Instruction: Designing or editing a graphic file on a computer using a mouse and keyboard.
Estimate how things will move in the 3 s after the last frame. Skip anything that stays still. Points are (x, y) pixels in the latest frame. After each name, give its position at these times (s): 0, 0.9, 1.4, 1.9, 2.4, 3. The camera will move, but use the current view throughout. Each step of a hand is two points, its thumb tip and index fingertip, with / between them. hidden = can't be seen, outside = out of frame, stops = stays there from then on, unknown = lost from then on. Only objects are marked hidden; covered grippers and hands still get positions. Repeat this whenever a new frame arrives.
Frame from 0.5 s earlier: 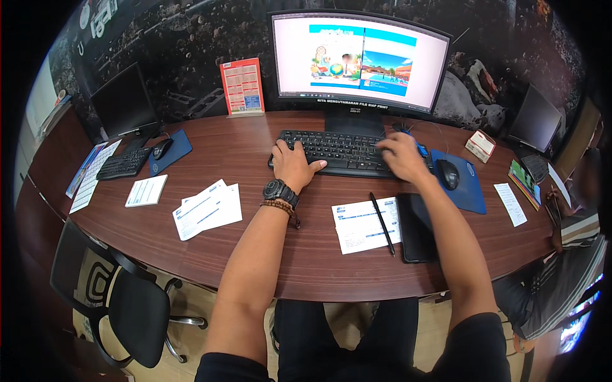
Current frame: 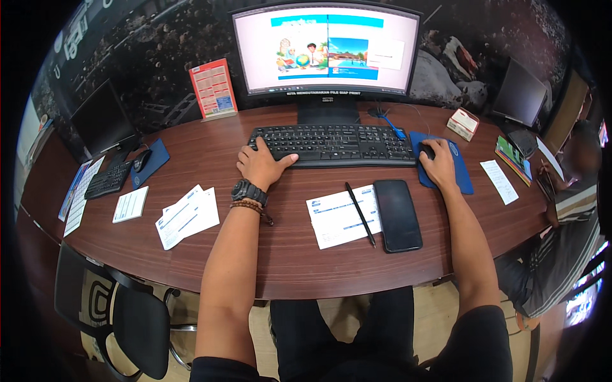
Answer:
left hand: (296, 158)/(257, 140) (294, 159)/(255, 153) (294, 158)/(254, 147) (293, 159)/(253, 141) unknown
right hand: (423, 153)/(425, 142) (427, 155)/(429, 145) (421, 156)/(418, 146) (411, 155)/(405, 150) (408, 145)/(405, 126) (416, 144)/(413, 134)

